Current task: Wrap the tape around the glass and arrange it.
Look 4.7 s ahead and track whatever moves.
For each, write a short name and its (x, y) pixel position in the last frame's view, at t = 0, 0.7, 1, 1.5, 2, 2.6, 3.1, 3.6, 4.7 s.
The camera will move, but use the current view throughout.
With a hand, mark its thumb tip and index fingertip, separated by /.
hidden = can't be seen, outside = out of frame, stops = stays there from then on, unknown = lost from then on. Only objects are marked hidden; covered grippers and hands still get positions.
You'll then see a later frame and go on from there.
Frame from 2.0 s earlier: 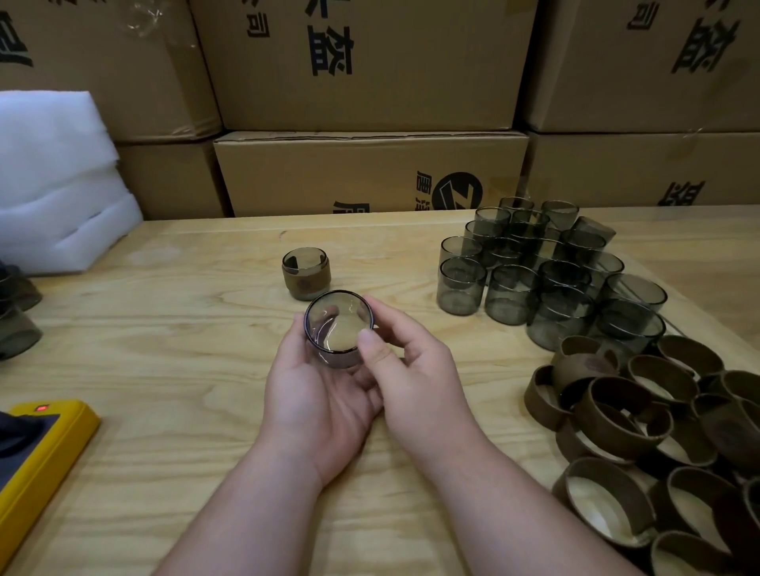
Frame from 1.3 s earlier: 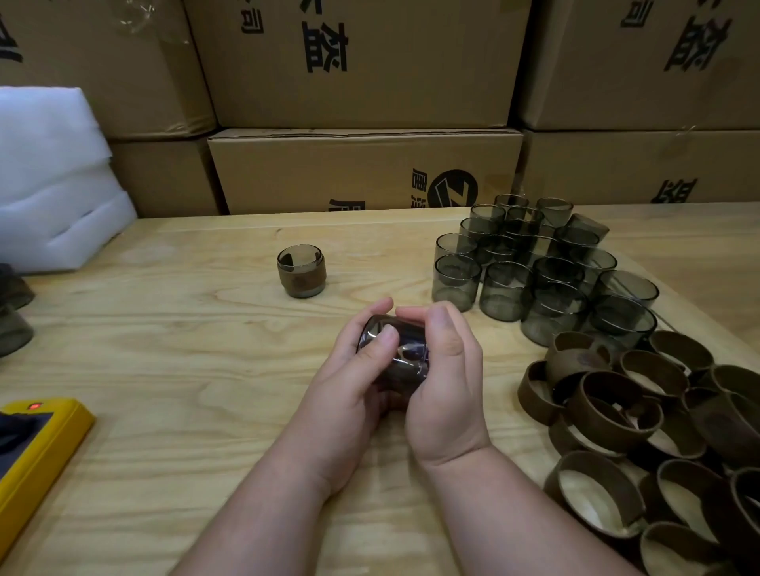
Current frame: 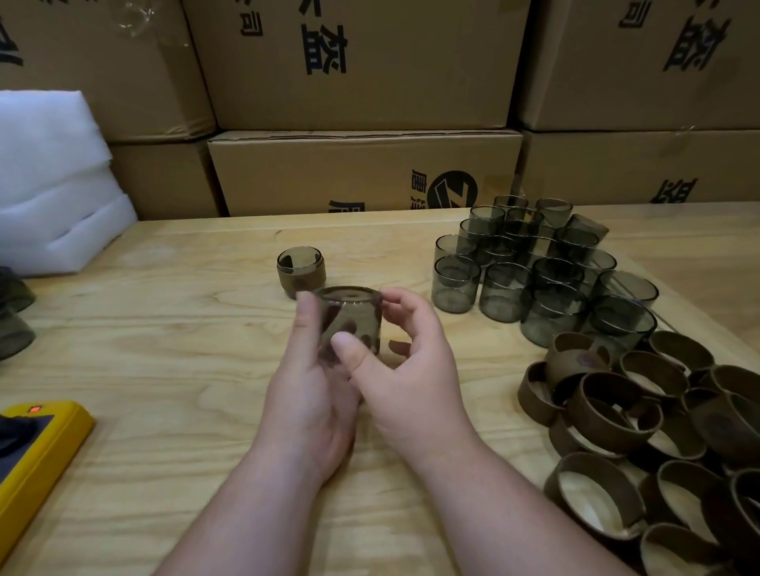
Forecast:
smoky glass cup: (349, 323) (336, 330) (351, 341) (363, 351) (326, 332) (346, 331) (371, 343) (392, 346) (383, 349)
left hand: (307, 297)/(361, 294) (304, 319)/(331, 309) (329, 317)/(343, 301) (348, 326)/(359, 301) (304, 311)/(340, 300) (306, 309)/(352, 301) (347, 309)/(380, 316) (368, 321)/(382, 312) (395, 316)/(394, 313)
right hand: (333, 347)/(366, 294) (332, 366)/(344, 309) (319, 367)/(367, 319) (395, 304)/(394, 334) (340, 346)/(349, 313) (364, 328)/(360, 306) (398, 305)/(406, 341) (361, 324)/(393, 320) (385, 314)/(383, 306)

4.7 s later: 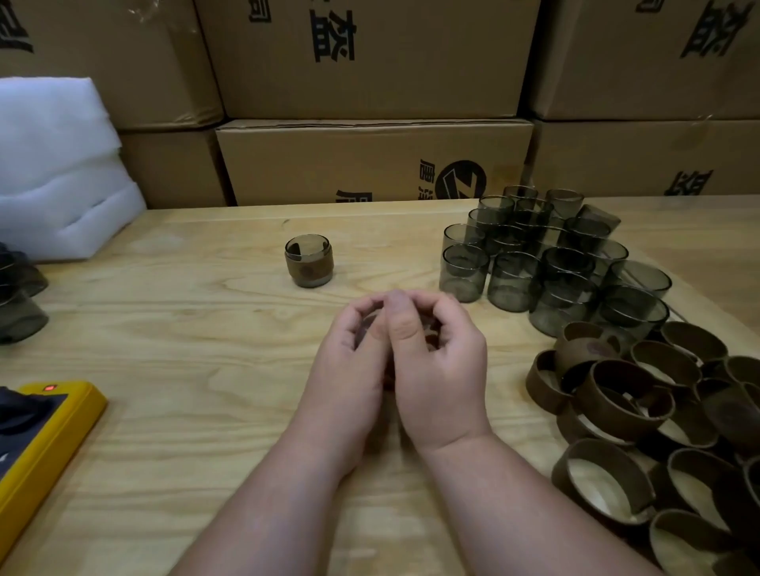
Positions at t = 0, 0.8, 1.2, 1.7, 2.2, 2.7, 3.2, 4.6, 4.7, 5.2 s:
smoky glass cup: (392, 333) (384, 325) (371, 305) (356, 312) (378, 324) (378, 332) (351, 316) (337, 317) (333, 315) (387, 327)
left hand: (404, 300)/(402, 299) (388, 299)/(335, 271) (331, 283)/(339, 283) (316, 287)/(370, 287) (348, 293)/(372, 283) (356, 297)/(376, 283) (315, 289)/(352, 280) (299, 291)/(348, 288) (295, 290)/(347, 289) (358, 295)/(385, 291)
right hand: (394, 297)/(392, 290) (418, 294)/(399, 289) (348, 321)/(385, 275) (325, 337)/(372, 274) (347, 319)/(392, 302) (400, 284)/(395, 307) (324, 344)/(358, 289) (360, 324)/(352, 291) (343, 335)/(347, 290) (324, 342)/(380, 289)

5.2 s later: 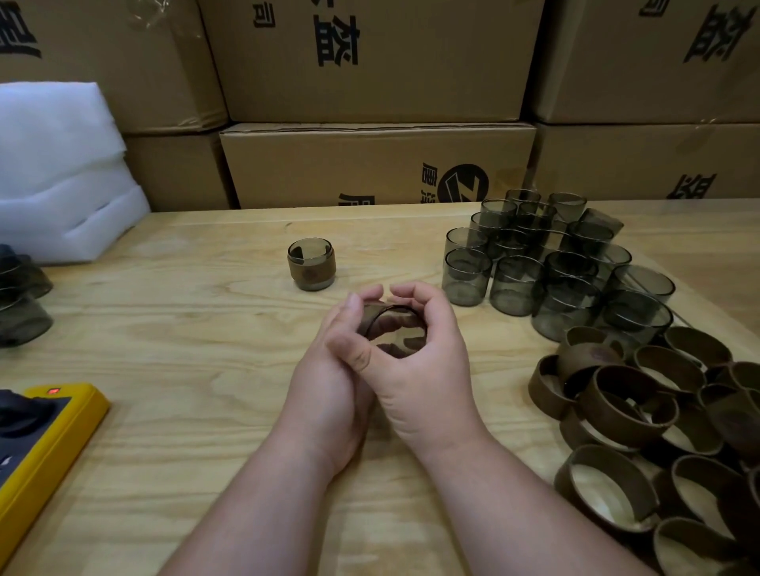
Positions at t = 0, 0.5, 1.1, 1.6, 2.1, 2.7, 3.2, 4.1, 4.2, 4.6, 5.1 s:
smoky glass cup: (389, 331) (388, 341) (381, 325) (392, 306) (394, 322) (389, 354) (398, 349) (402, 343) (402, 343) (404, 344) (412, 353)
brown split band: hidden hidden hidden hidden hidden hidden hidden hidden hidden (470, 341) (448, 313)
left hand: (360, 300)/(387, 295) (388, 312)/(381, 287) (323, 291)/(365, 282) (320, 299)/(327, 282) (426, 345)/(380, 299) (429, 359)/(409, 340) (431, 377)/(409, 316) (425, 363)/(397, 299) (425, 363)/(397, 299) (424, 362)/(402, 303) (470, 374)/(425, 288)
right hand: (326, 347)/(382, 294) (450, 290)/(412, 308) (353, 321)/(369, 304) (385, 303)/(412, 283) (411, 302)/(416, 281) (395, 275)/(418, 255) (400, 298)/(432, 286) (459, 328)/(433, 278) (481, 325)/(448, 280) (499, 339)/(474, 313) (474, 295)/(458, 258)

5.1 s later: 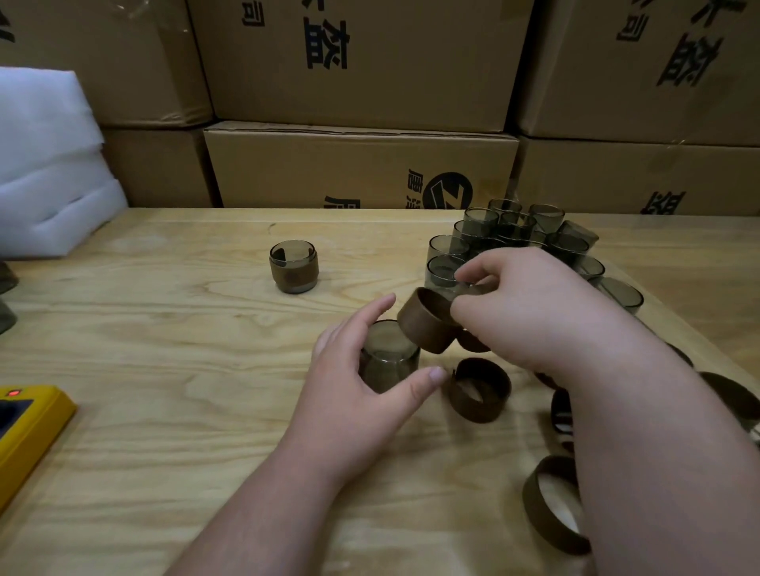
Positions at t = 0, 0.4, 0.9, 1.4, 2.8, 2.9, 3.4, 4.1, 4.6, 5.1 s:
brown split band: (427, 319) (360, 315) (336, 310) (336, 311) (330, 314) (331, 314) (356, 301) (346, 294) (361, 304) (386, 321)
brown split band: (473, 340) (427, 292) (460, 367) (465, 362) (481, 379) (490, 364) hidden hidden hidden hidden
brown split band: (479, 390) (479, 390) (479, 390) (479, 390) (524, 427) (529, 413) (501, 422) stops
left hand: (447, 381)/(405, 295) (405, 334)/(357, 284) (362, 314)/(315, 288) (359, 316)/(321, 291) (353, 308)/(316, 290) (352, 308)/(318, 291) (348, 309)/(358, 286) (345, 310)/(329, 285) (367, 315)/(353, 283) (385, 344)/(378, 300)
right hand: (453, 303)/(439, 265) (414, 266)/(408, 243) (450, 330)/(442, 322) (452, 402)/(430, 322) (464, 374)/(469, 379) (480, 350)/(481, 359) (355, 331)/(354, 293) (346, 322)/(354, 258) (371, 326)/(367, 277) (395, 342)/(390, 298)

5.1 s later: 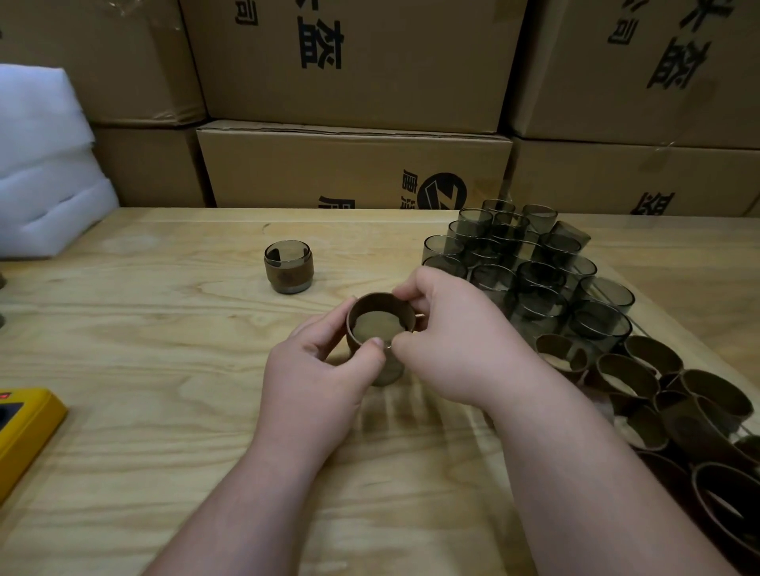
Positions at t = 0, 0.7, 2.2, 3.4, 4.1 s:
smoky glass cup: (381, 354) (381, 354) (356, 299) (367, 304) (340, 294)
brown split band: (381, 322) (380, 325) (358, 293) (359, 307) (344, 305)
left hand: (381, 344)/(373, 300) (366, 334)/(382, 298) (345, 310)/(344, 287) (343, 300)/(328, 297) (310, 307)/(313, 294)
right hand: (391, 342)/(386, 299) (397, 339)/(389, 295) (398, 293)/(371, 295) (404, 288)/(390, 299) (325, 297)/(359, 292)

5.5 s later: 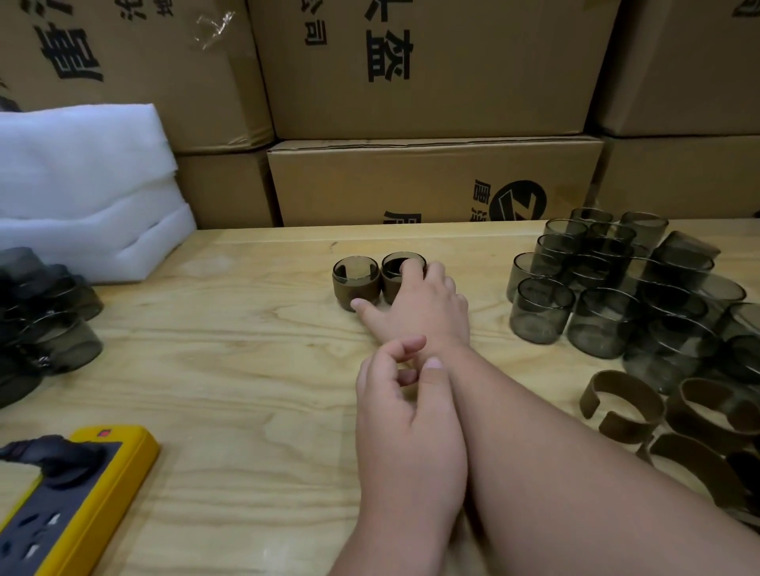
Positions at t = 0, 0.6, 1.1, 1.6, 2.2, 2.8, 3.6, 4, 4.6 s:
smoky glass cup: (541, 311) (545, 304) (504, 376) (471, 373) (434, 356) (414, 364) (442, 354) (461, 358) (475, 372)
left hand: (440, 361)/(434, 333) (427, 360)/(429, 342) (508, 397)/(469, 325) (526, 389)/(452, 329) (438, 343)/(433, 331) (412, 329)/(430, 340) (478, 377)/(425, 305) (473, 393)/(454, 314) (516, 414)/(490, 317)
right hand: (356, 297)/(405, 273) (469, 318)/(508, 291) (503, 374)/(501, 359) (517, 384)/(509, 351) (463, 358)/(450, 346) (439, 371)/(442, 339) (438, 382)/(442, 329) (423, 379)/(455, 329) (491, 321)/(482, 347)

